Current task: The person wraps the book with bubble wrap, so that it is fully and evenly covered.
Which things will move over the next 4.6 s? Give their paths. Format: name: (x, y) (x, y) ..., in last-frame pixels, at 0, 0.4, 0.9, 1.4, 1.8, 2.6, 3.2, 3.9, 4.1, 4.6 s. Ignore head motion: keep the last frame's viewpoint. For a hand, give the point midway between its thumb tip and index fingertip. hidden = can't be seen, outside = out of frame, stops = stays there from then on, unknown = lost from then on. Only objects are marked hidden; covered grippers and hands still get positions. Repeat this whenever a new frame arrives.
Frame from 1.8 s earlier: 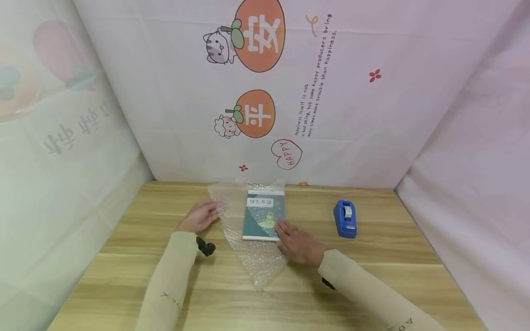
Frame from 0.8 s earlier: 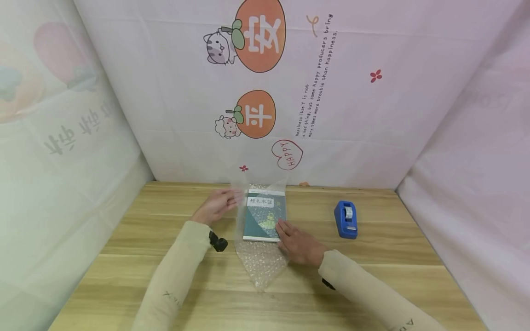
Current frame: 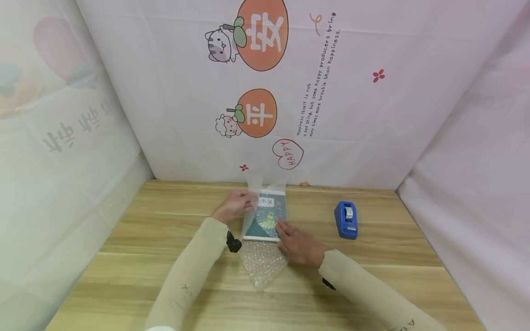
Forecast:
left hand: (260, 196) (264, 200) (266, 203) (267, 208) (267, 215) stops

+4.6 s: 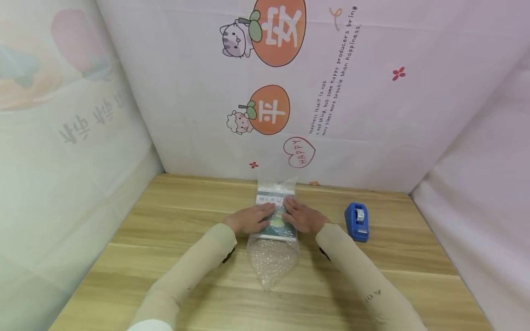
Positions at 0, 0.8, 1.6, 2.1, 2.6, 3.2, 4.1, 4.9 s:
clear bubble wrap sheet: (275, 230) (274, 230) (274, 230) (274, 229) (275, 223) (275, 216) stops
left hand: (278, 215) (271, 236) (278, 275) (281, 272) (281, 259) (276, 225) (280, 208) (279, 210)

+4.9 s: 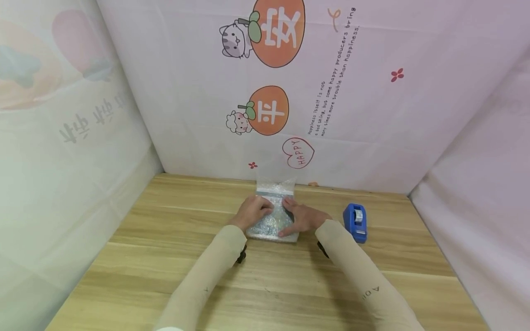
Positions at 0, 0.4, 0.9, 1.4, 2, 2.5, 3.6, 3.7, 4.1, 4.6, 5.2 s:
left hand: (278, 210) (278, 208) (275, 218) (280, 239) (279, 235) (279, 233) unknown

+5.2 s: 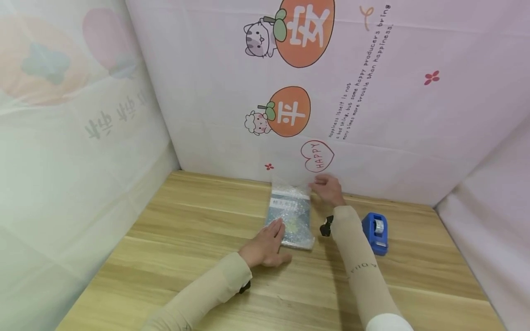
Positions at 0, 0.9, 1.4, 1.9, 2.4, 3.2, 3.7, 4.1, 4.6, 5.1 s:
right hand: (318, 181) (297, 172) (297, 175) (295, 190) (296, 206) (295, 214) (295, 217) (295, 219) (298, 221) (297, 225)

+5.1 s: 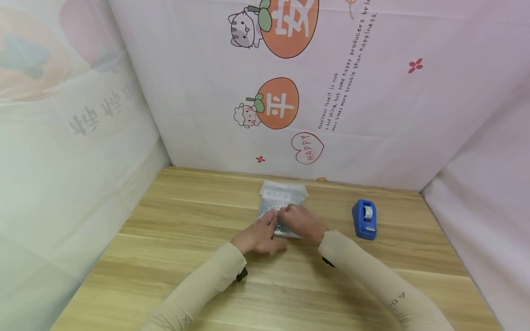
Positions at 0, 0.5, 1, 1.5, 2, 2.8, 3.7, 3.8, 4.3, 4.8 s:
left hand: (287, 227) (279, 215) (279, 209) (284, 215) (288, 215) unknown
right hand: (288, 217) (282, 226) (286, 226) (293, 227) (296, 228) (299, 228) (351, 244) (360, 241) (379, 231) (376, 230)

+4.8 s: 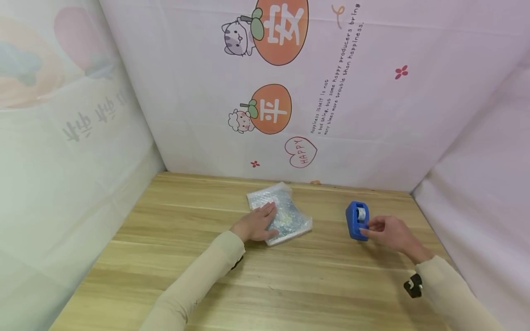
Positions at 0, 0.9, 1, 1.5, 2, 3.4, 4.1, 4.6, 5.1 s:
strip of clear tape: hidden hidden hidden hidden (364, 222) hidden (364, 233) stops

